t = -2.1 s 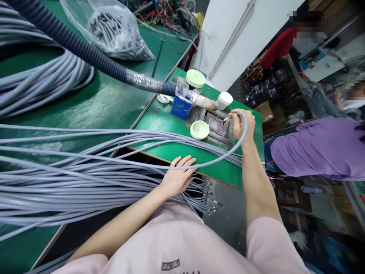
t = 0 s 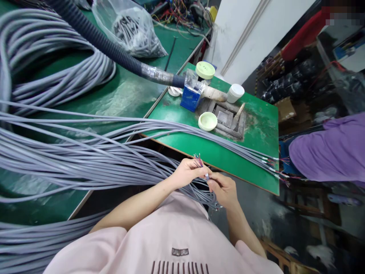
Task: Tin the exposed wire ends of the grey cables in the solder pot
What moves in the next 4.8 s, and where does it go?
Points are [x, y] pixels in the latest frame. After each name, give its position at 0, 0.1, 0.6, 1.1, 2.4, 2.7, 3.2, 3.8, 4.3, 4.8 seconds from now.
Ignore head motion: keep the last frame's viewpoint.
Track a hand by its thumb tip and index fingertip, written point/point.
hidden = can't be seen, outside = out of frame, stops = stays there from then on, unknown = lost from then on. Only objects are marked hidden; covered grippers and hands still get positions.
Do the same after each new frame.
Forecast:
grey cable with stripped wire ends: [147, 162] [148, 162] [148, 162] [147, 160] [136, 157] [136, 157] [138, 156] [140, 158] [143, 162] [144, 162]
left hand: [211, 170]/[209, 175] [211, 172]/[207, 177] [206, 166]/[208, 169] [202, 159]/[201, 161] [205, 156]/[201, 162] [204, 155]/[203, 161] [205, 156]/[202, 160] [205, 154]/[203, 158] [205, 154]/[201, 158] [205, 154]/[202, 153]
right hand: [208, 180]/[203, 181] [207, 181]/[201, 180] [207, 178]/[204, 180] [208, 177]/[205, 179] [209, 176]/[206, 178] [210, 176]/[207, 177] [210, 175]/[207, 177] [212, 173]/[209, 176] [213, 171]/[212, 178] [210, 173]/[207, 177]

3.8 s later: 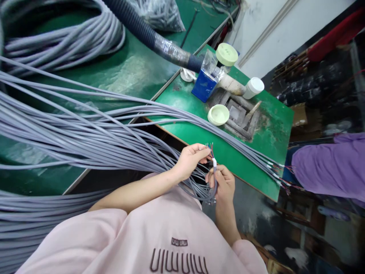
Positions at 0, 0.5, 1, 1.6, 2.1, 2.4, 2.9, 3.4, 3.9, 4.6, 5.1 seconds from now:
grey cable with stripped wire ends: [143, 143] [146, 148] [146, 148] [148, 150] [150, 152] [150, 151] [155, 147] [204, 162] [209, 157] [206, 161] [212, 126]
left hand: [212, 149]/[209, 154] [213, 150]/[207, 153] [213, 149]/[209, 148] [214, 153]/[212, 154] [212, 157]/[210, 156] [213, 156]/[209, 156] [219, 160]/[217, 159] [214, 147]/[213, 143] [214, 149]/[214, 145] [212, 149]/[214, 145] [206, 126]/[207, 124]
right hand: [216, 170]/[212, 173] [218, 168]/[214, 175] [214, 170]/[210, 173] [215, 165]/[213, 162] [212, 157]/[211, 160] [214, 155]/[213, 159] [222, 149]/[222, 153] [251, 119]/[253, 122] [240, 113]/[242, 115] [267, 115]/[267, 117] [245, 194]/[242, 193]

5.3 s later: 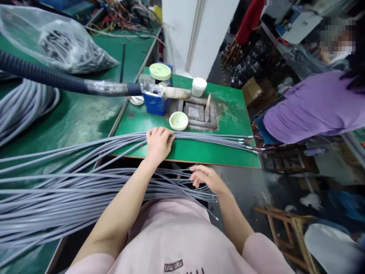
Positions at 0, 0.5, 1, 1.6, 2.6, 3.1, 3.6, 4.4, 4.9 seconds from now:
grey cable with stripped wire ends: hidden [200, 182] [142, 169] [141, 167] [140, 167] [139, 167] stops
left hand: [173, 137]/[174, 135] [183, 177]/[185, 171] [185, 171]/[189, 172] [179, 169]/[179, 169] [178, 172]/[179, 176] [177, 173]/[177, 177] [177, 176]/[176, 174] [185, 173]/[182, 173] [186, 170]/[184, 169]
right hand: [195, 172]/[191, 169] [243, 156]/[234, 157] [188, 185]/[185, 191] [186, 185]/[184, 200] [180, 194]/[179, 207] [179, 195]/[178, 209] [180, 193]/[180, 206] [182, 178]/[178, 165] [186, 167]/[182, 167]

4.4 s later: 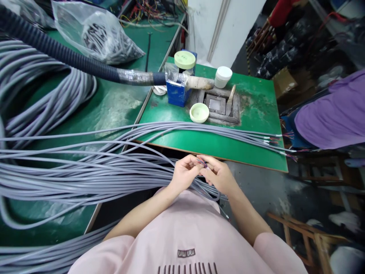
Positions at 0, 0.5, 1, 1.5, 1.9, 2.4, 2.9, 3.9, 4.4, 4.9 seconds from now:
grey cable with stripped wire ends: [160, 155] [159, 155] [159, 156] [197, 165] [198, 164] [198, 164] [202, 162] stops
left hand: [203, 165]/[200, 165] [204, 162]/[202, 161] [201, 158]/[198, 160] [187, 141]/[189, 142] stops
right hand: [200, 170]/[196, 157] [204, 160]/[200, 159] [205, 151]/[204, 156] [204, 111]/[205, 117] [199, 107]/[201, 111] [199, 107]/[202, 109] [221, 100]/[223, 101] stops

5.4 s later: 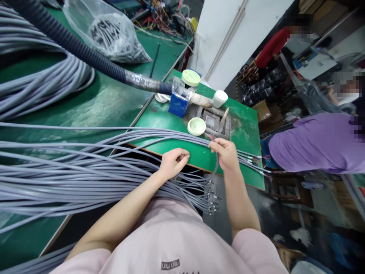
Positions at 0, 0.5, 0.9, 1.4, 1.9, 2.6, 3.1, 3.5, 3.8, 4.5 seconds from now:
grey cable with stripped wire ends: [191, 177] [159, 164] [156, 159] [156, 160] [161, 161] [159, 159] [160, 159] [160, 160] [157, 159] [180, 206]
left hand: [188, 156]/[190, 157] [199, 164]/[195, 162] [193, 159]/[187, 166] [197, 166]/[202, 166] [208, 181]/[206, 188] [199, 172]/[203, 174] [198, 174]/[203, 176] [198, 174]/[200, 182] [196, 166]/[198, 170] [192, 157]/[193, 155]
right hand: [209, 143]/[210, 147] [197, 160]/[199, 166] [199, 168]/[193, 173] [197, 169]/[193, 176] [201, 170]/[202, 168] [211, 168]/[208, 166] [204, 166]/[202, 166] [200, 165]/[200, 167] [204, 174]/[196, 170] [221, 173]/[216, 164]

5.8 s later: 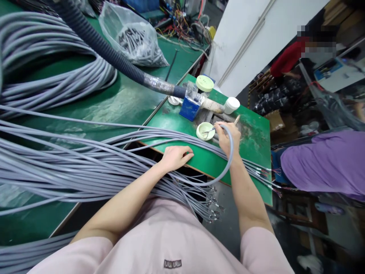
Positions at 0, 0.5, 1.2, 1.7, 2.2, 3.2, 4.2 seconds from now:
grey cable with stripped wire ends: [182, 181] [183, 181] [188, 168] [187, 168] [188, 174] [151, 165] [151, 167]
left hand: [193, 154]/[192, 155] [192, 153]/[191, 154] [192, 151]/[192, 151] [192, 150]/[192, 150] [192, 150]/[192, 150] [206, 181]/[207, 183] [210, 184]/[207, 195]
right hand: [216, 125]/[213, 125] [213, 123]/[210, 125] [236, 117]/[233, 117] [232, 117]/[229, 118] [239, 126]/[235, 123] [200, 202]/[195, 201] [203, 195]/[197, 204]

